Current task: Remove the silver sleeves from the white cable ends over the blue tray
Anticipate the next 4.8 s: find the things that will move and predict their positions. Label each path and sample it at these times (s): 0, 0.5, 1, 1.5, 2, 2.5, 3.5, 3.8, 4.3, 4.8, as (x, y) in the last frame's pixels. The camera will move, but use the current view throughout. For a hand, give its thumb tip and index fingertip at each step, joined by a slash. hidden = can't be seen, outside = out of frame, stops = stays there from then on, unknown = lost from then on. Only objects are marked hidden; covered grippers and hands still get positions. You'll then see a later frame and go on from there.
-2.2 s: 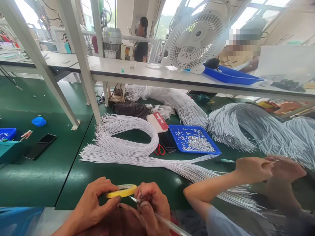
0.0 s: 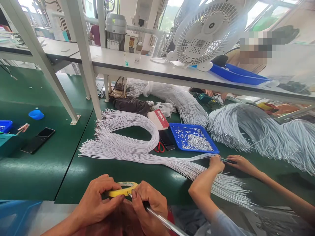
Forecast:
left hand: (122, 194)/(120, 200) (122, 194)/(121, 199) (123, 193)/(121, 198) (123, 193)/(124, 195) stops

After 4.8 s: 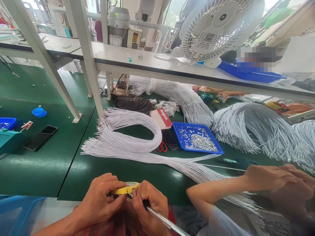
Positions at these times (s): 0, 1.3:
yellow tape roll: (126, 188) (123, 167)
silver pen: (159, 216) (158, 197)
left hand: (123, 193)/(127, 194) (120, 183)/(127, 172)
right hand: (135, 190)/(141, 207) (142, 178)/(139, 175)

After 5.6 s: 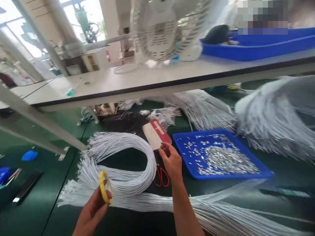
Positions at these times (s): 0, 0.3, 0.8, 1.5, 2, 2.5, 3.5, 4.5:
yellow tape roll: (105, 187) (102, 205) outside outside outside outside outside outside
red-handled scissors: (160, 173) (160, 173) (160, 173) (160, 173) (160, 173) (159, 170) outside outside
left hand: (106, 201)/(105, 187) (96, 235)/(104, 211) outside outside outside outside outside outside
right hand: (157, 148)/(159, 144) (104, 215)/(100, 213) outside outside (147, 202)/(146, 197) (155, 175)/(158, 176) outside outside

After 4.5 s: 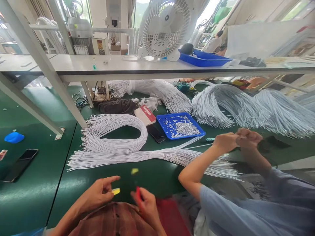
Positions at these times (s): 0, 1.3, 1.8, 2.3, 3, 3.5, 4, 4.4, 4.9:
yellow tape roll: (112, 193) (142, 115) stops
red-handled scissors: (139, 195) hidden (153, 177) (156, 178) (159, 177) stops
small yellow tape piece: (135, 171) hidden (148, 158) (147, 151) (150, 163) stops
left hand: (113, 194)/(119, 178) (155, 123)/(154, 125) (152, 154)/(150, 160) (150, 151)/(147, 155) (152, 163)/(151, 166) stops

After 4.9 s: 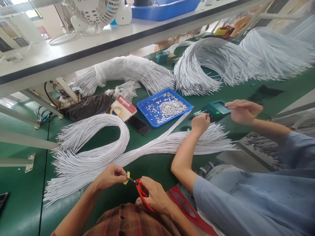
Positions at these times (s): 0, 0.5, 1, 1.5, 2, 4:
red-handled scissors: (140, 189) (141, 187) (139, 188) (154, 130) hidden hidden
small yellow tape piece: (127, 178) (123, 175) (126, 178) (110, 169) (74, 205) outside
small yellow tape piece: hidden (130, 173) (126, 164) (107, 160) (64, 201) outside
left hand: (128, 179)/(127, 182) (126, 173)/(126, 175) (127, 173)/(126, 162) (107, 166)/(105, 159) (68, 208)/(70, 196) outside
right hand: (135, 197)/(144, 193) (134, 190)/(144, 192) (136, 195)/(142, 189) (154, 132)/(155, 129) unknown

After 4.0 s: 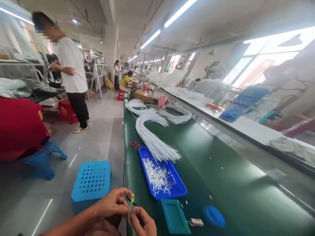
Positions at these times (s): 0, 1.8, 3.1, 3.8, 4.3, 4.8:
small yellow tape piece: (130, 213) (135, 123) (145, 120) (131, 110) (142, 104) (146, 99)
small yellow tape piece: (132, 197) (134, 116) hidden hidden hidden hidden
bundle of white cables: (138, 110) (138, 110) (138, 110) (141, 107) (149, 106) (149, 107)
left hand: (128, 213)/(133, 198) (133, 117)/(132, 118) (130, 107)/(130, 105) (140, 100)/(142, 101) (150, 101)/(150, 102) (151, 101)/(152, 102)

